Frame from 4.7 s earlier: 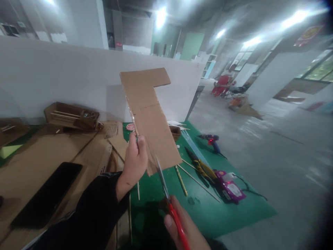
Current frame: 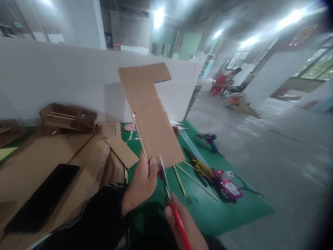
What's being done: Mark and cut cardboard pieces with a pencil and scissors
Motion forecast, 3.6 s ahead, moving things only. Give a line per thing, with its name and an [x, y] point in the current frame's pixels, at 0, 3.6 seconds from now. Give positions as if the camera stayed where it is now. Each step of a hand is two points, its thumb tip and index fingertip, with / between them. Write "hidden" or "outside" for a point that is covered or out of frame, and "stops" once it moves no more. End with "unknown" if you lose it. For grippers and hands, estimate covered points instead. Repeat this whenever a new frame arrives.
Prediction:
red-handled scissors: [171, 202] [168, 195]
left hand: [154, 157]/[152, 145] [154, 158]/[156, 151]
right hand: [164, 203]/[160, 198] [160, 194]/[162, 207]

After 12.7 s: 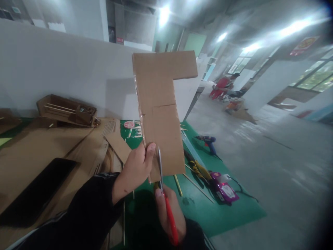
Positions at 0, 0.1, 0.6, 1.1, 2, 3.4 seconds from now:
L-shaped cardboard piece: [161, 113] [160, 113] [161, 111] [161, 110] [161, 112] [137, 100]
red-handled scissors: [163, 190] [163, 190] [161, 189] [161, 188] [160, 189] [184, 198]
left hand: [153, 144]/[155, 149] [153, 144]/[155, 148] [151, 144]/[152, 150] [151, 144]/[153, 149] [151, 145]/[153, 151] [134, 130]/[138, 138]

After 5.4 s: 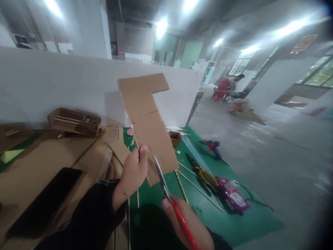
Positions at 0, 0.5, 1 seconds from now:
L-shaped cardboard piece: [147, 123] [161, 130] [165, 134]
left hand: [145, 145]/[148, 154] [155, 156]/[159, 163] [159, 160]/[161, 173]
right hand: [161, 199]/[161, 211] [164, 193]/[153, 198] [166, 193]/[155, 194]

